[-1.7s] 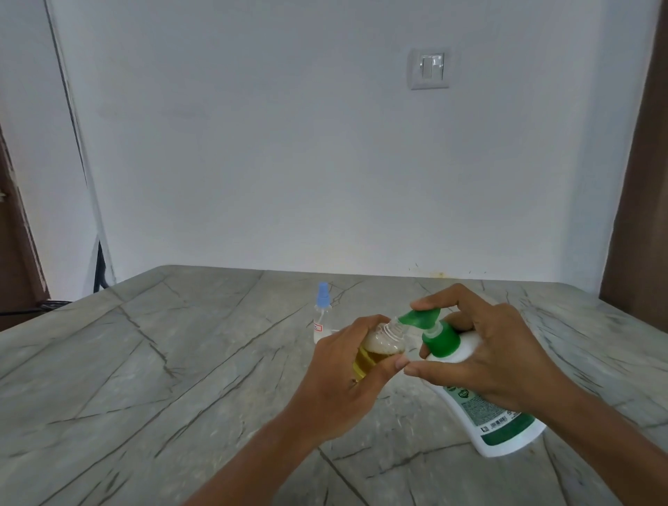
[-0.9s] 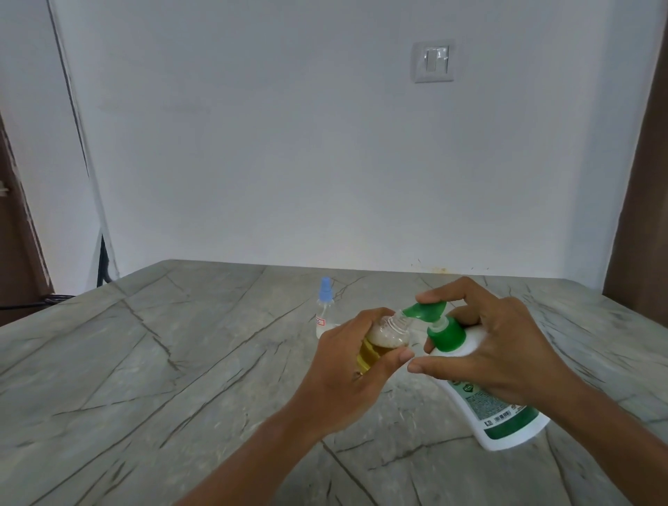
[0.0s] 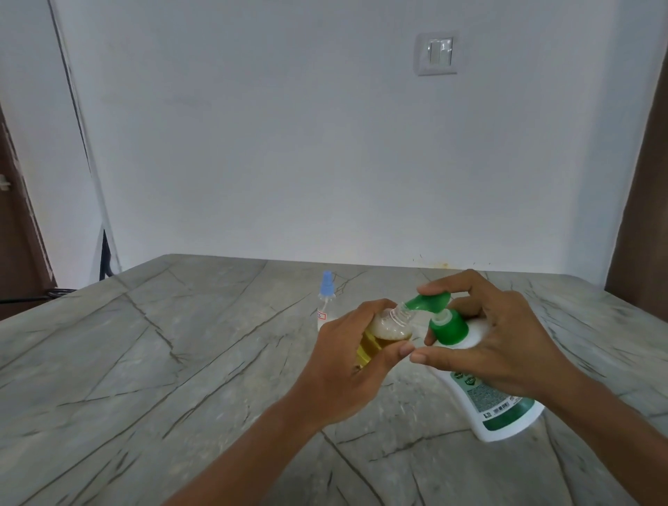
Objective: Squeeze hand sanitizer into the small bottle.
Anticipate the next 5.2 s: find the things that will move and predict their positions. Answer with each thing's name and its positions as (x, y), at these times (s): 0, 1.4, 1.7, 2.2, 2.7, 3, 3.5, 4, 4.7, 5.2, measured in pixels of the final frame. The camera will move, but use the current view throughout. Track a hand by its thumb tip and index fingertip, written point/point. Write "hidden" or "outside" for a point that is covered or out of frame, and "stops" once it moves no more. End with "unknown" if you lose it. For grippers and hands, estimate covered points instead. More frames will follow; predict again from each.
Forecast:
right hand: (418, 362)/(422, 290) (415, 359)/(406, 279) (411, 361)/(409, 285) (412, 353)/(406, 280) (408, 361)/(415, 299) (410, 357)/(411, 285) (416, 366)/(420, 290) (412, 362)/(414, 283) (414, 371)/(415, 279) (415, 371)/(421, 294)

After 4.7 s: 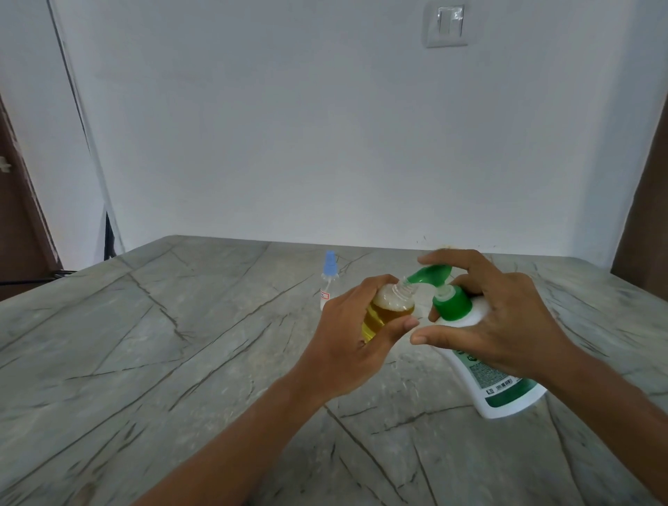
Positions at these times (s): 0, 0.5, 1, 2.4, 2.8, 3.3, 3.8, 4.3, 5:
right hand: (419, 346)/(422, 255) (419, 346)/(427, 270) (418, 332)/(422, 262) (421, 353)/(422, 267) (420, 353)/(423, 264) (421, 354)/(421, 258) (421, 346)/(423, 264) (416, 346)/(419, 255) (416, 346)/(420, 253)

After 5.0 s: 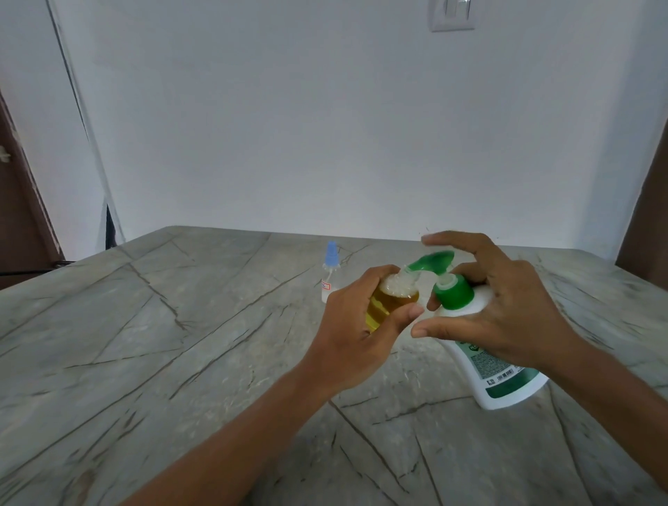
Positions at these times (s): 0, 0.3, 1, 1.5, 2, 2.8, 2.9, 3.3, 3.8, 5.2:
right hand: (419, 336)/(424, 241) (421, 334)/(430, 259) (421, 338)/(425, 249) (418, 334)/(427, 253) (422, 333)/(430, 253) (424, 334)/(430, 256) (422, 335)/(429, 259) (417, 339)/(423, 239) (415, 334)/(425, 251) (410, 342)/(417, 242)

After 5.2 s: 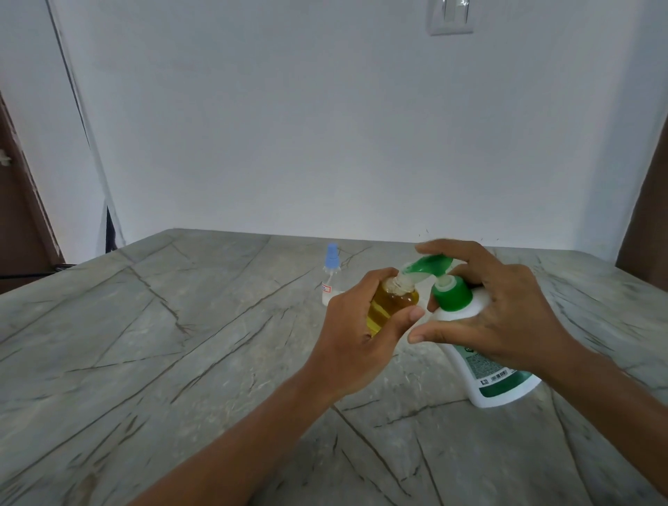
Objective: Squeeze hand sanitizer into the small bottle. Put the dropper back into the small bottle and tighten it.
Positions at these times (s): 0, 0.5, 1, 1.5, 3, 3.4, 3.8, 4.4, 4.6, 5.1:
white sanitizer bottle with green pump: (478, 354) (479, 354) (482, 353) (488, 341) (476, 291) stops
small clear bottle of yellow liquid: (391, 303) (394, 304) (406, 309) (394, 304) (353, 299) (352, 304) (361, 308) (365, 314) (366, 314) (371, 314)
white dropper cap with tube: hidden hidden (350, 293) (350, 293) (350, 293) (388, 303) (399, 296) (471, 219) (454, 229) (420, 241)
left hand: (422, 303)/(403, 270) (422, 304)/(404, 270) (432, 313)/(413, 283) (422, 301)/(401, 275) (374, 287)/(350, 269) (374, 295)/(352, 277) (382, 300)/(361, 278) (389, 311)/(367, 284) (392, 312)/(369, 285) (396, 312)/(372, 282)
right hand: (410, 344)/(417, 245) (415, 340)/(427, 254) (433, 324)/(449, 222) (475, 366)/(473, 232) (462, 268)/(475, 241) (378, 313)/(378, 283) (395, 298)/(392, 289) (465, 225)/(458, 213) (449, 235)/(443, 222) (422, 248)/(412, 234)

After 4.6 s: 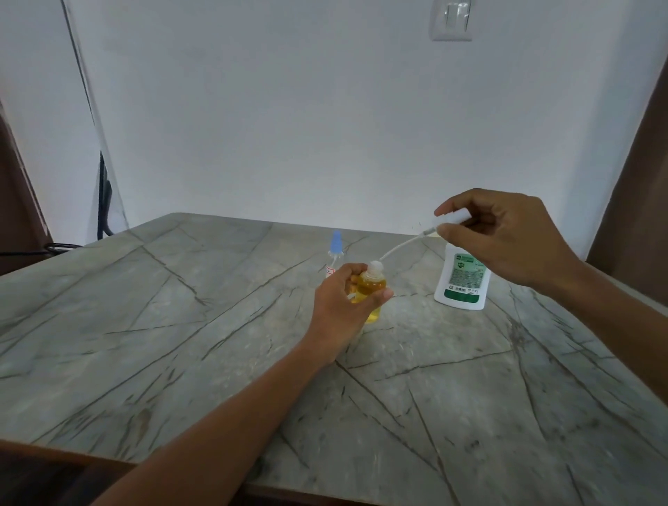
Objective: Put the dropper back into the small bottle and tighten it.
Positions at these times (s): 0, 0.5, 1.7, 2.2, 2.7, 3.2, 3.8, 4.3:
white dropper cap with tube: (449, 220) (422, 229) (383, 259) (378, 261) (377, 261) (378, 260) (378, 262) (375, 257)
right hand: (443, 226)/(439, 215) (420, 236)/(413, 224) (364, 261)/(400, 260) (373, 263)/(379, 259) (376, 265)/(374, 259) (370, 263)/(379, 256) (368, 262)/(374, 251) (377, 254)/(374, 259)

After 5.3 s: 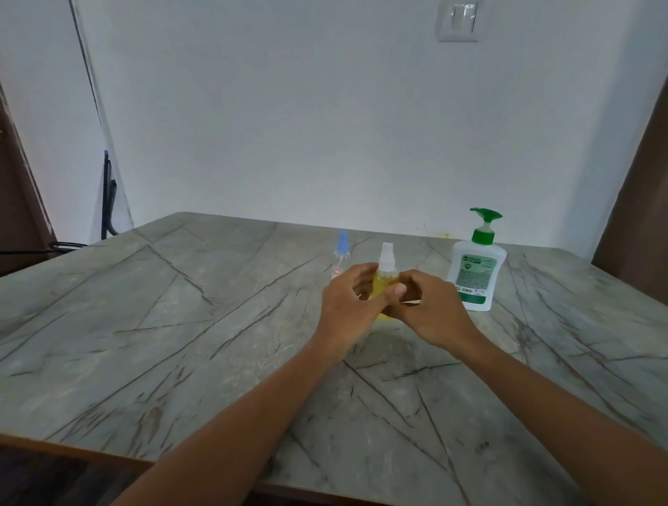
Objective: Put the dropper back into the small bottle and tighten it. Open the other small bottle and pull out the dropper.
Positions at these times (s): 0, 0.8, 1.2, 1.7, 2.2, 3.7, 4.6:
small clear bottle of yellow liquid: (384, 289) (399, 275) (403, 276) (403, 276) (403, 276) hidden hidden
white dropper cap with tube: (387, 258) (403, 247) (404, 246) (404, 246) hidden hidden hidden
small clear bottle with red label: (340, 266) (340, 266) (340, 266) (342, 266) (392, 274) (415, 280) (400, 283)
blue dropper cap: (342, 243) (342, 243) (342, 243) (343, 243) (406, 244) (438, 241) (426, 243)
left hand: (401, 283)/(378, 263) (363, 270)/(361, 264) (343, 260)/(337, 251) (358, 262)/(333, 247) (414, 270)/(401, 253) (446, 276)/(427, 272) (432, 281)/(412, 267)
right hand: (378, 304)/(389, 282) (388, 282)/(407, 267) (394, 282)/(417, 255) (405, 268)/(415, 245) (402, 237)/(412, 231) (419, 268)/(404, 225) (409, 265)/(412, 245)

